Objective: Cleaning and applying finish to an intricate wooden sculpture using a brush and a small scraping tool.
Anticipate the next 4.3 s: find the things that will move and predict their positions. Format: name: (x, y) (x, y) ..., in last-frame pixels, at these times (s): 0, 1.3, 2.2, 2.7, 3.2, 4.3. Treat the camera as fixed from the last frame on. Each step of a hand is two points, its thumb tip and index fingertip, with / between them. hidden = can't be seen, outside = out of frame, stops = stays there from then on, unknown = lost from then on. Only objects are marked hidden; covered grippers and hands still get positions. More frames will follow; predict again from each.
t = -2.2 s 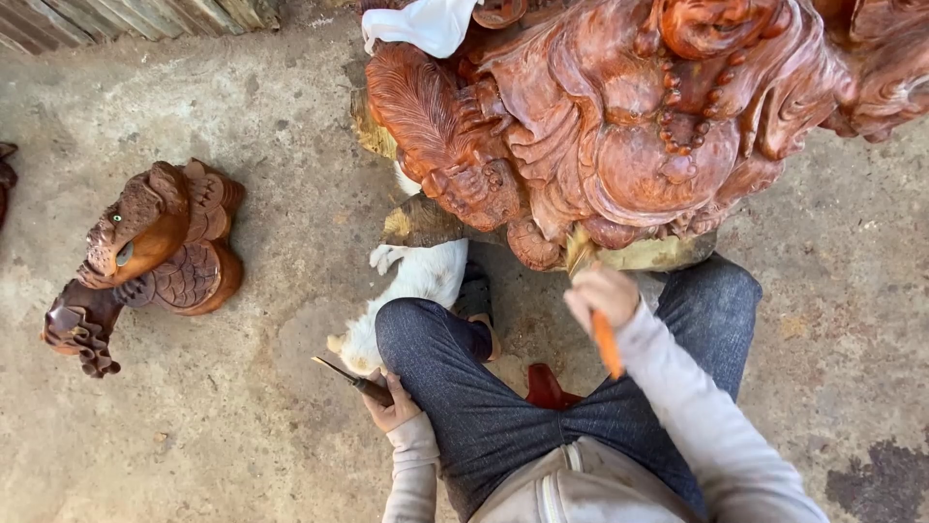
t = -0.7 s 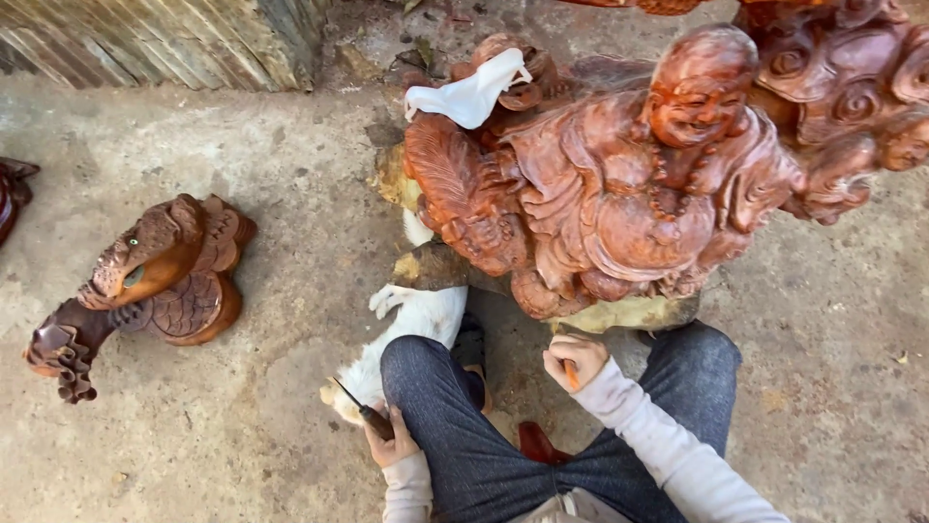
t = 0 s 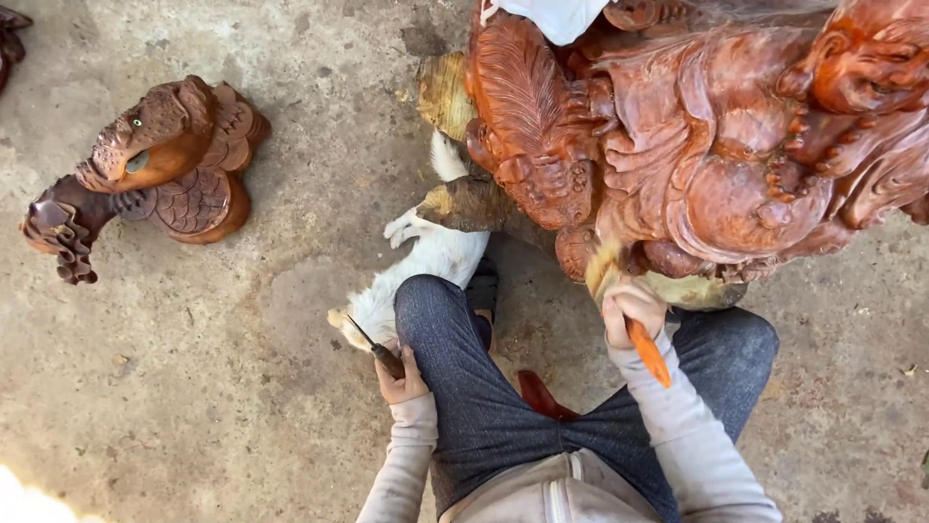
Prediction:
orange-handled paintbrush: (627, 315) (754, 332) (825, 320) (846, 309) (836, 320) (713, 350)
dark-handled scraping tool: (377, 349) (391, 328) (389, 331) (392, 319) stops
left hand: (405, 350)/(395, 343) (419, 336)/(405, 329) (416, 337)/(402, 331) (420, 334)/(403, 325) stops
right hand: (608, 294)/(611, 319) (747, 309)/(739, 325) (788, 301)/(802, 336) (808, 291)/(811, 324) (822, 294)/(797, 315) (702, 324)/(693, 343)

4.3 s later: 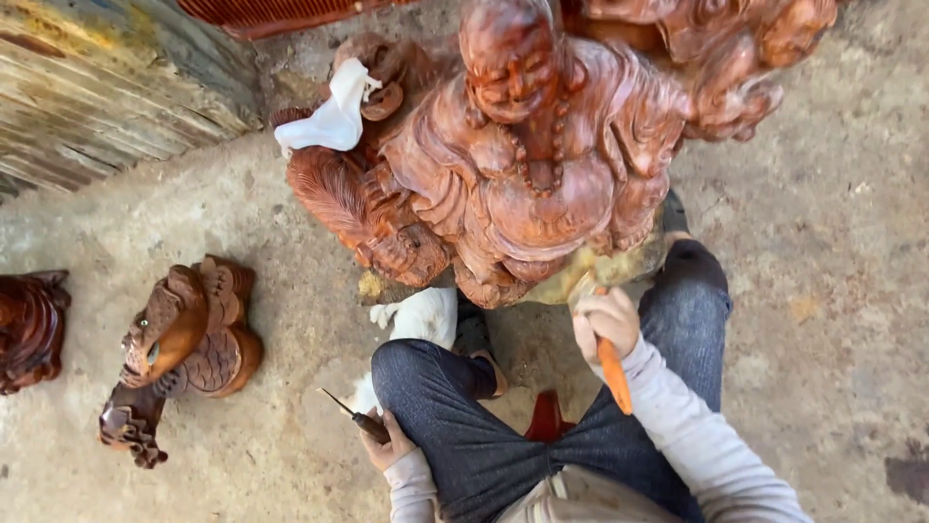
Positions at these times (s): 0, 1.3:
orange-handled paintbrush: (601, 337) (607, 302)
right hand: (577, 319)/(586, 337) (600, 299)/(606, 319)

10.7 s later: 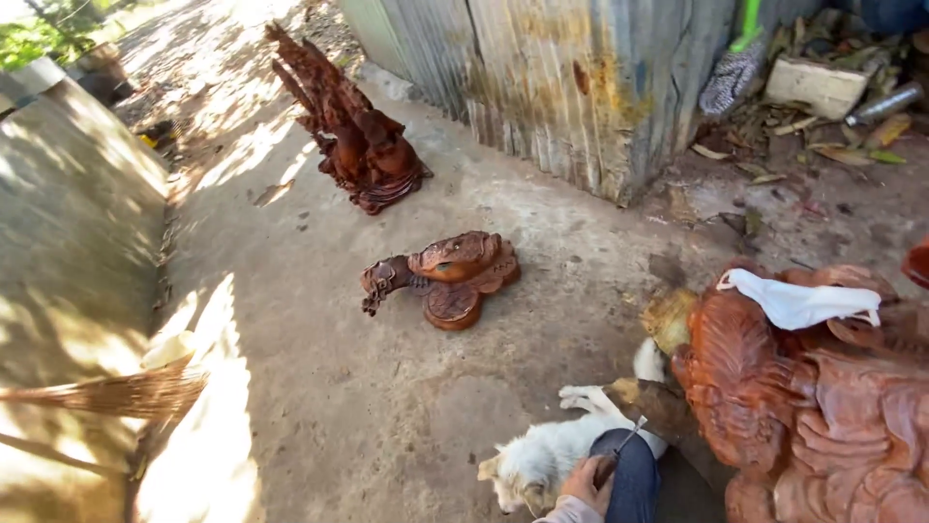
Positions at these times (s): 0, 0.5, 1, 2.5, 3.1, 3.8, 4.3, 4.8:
dark-handled scraping tool: (615, 456) (590, 463) stops
left hand: (617, 473)/(610, 455) (602, 479)/(597, 461) (598, 481)/(588, 467) (596, 476)/(585, 462) (599, 475)/(588, 458) (600, 478)/(588, 460) (593, 473)/(581, 458) (596, 478)/(586, 468)
right hand: (702, 211)/(708, 217) outside outside outside outside outside outside outside

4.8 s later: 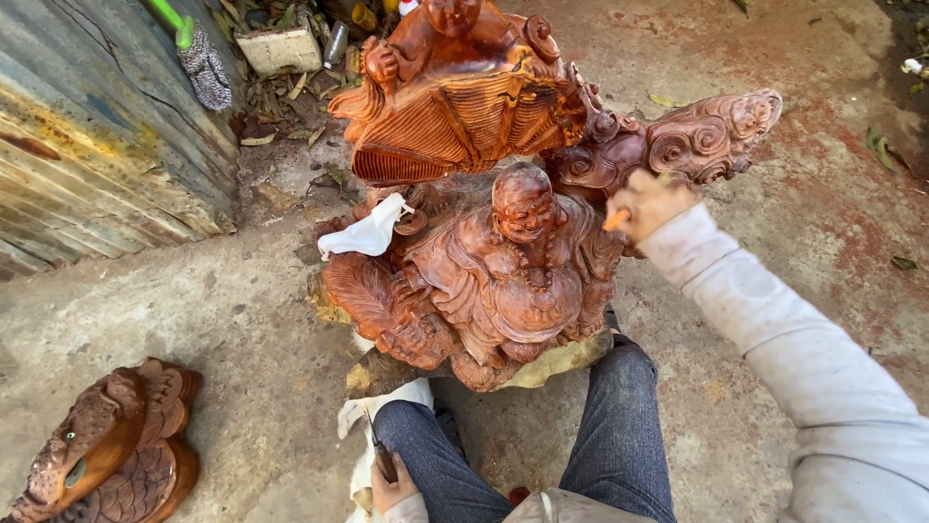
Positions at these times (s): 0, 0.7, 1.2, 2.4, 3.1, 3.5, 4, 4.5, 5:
orange-handled paintbrush: (630, 212) (655, 247) (635, 215) (613, 290) (627, 320) (633, 329) (602, 371) (669, 288) (669, 257)
right hand: (605, 217)/(616, 214) (634, 235)/(647, 261) (616, 233)/(606, 231) (595, 300)/(583, 301) (609, 310)/(599, 303) (614, 308)/(607, 305) (579, 357)/(574, 349) (651, 270)/(639, 267) (648, 247)/(639, 245)

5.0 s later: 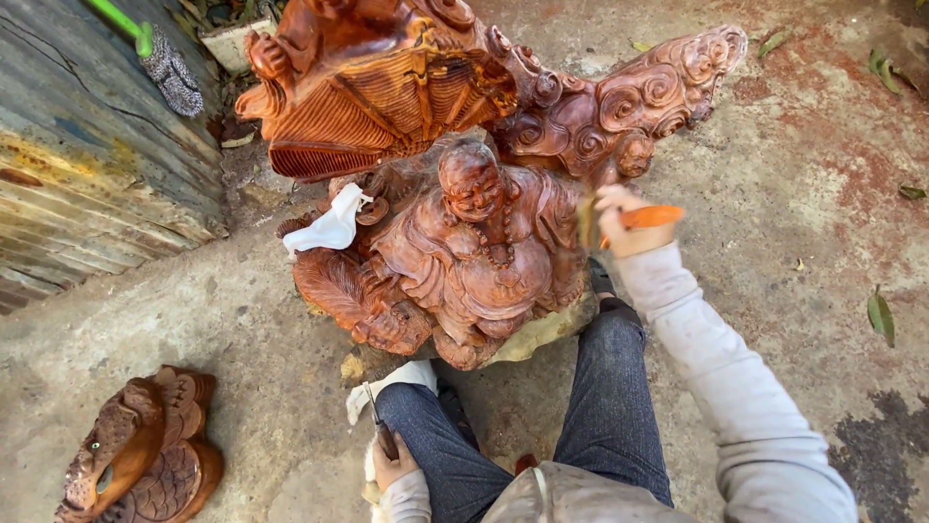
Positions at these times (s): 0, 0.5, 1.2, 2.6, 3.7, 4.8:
orange-handled paintbrush: (624, 219) (614, 225) (640, 289) (720, 147) (479, 315) (475, 421)
dark-handled scraping tool: (382, 427) (381, 427) (398, 437) (470, 259) (376, 346) (448, 427)
left hand: (396, 432)/(387, 432) (396, 431)/(389, 433) (415, 439)/(406, 432) (457, 246)/(458, 237) (422, 343)/(422, 319) (481, 441)/(471, 415)
right hand: (603, 212)/(593, 211) (591, 224)/(581, 225) (619, 287)/(611, 277) (711, 124)/(693, 136) (461, 317)/(487, 334) (482, 470)/(480, 452)

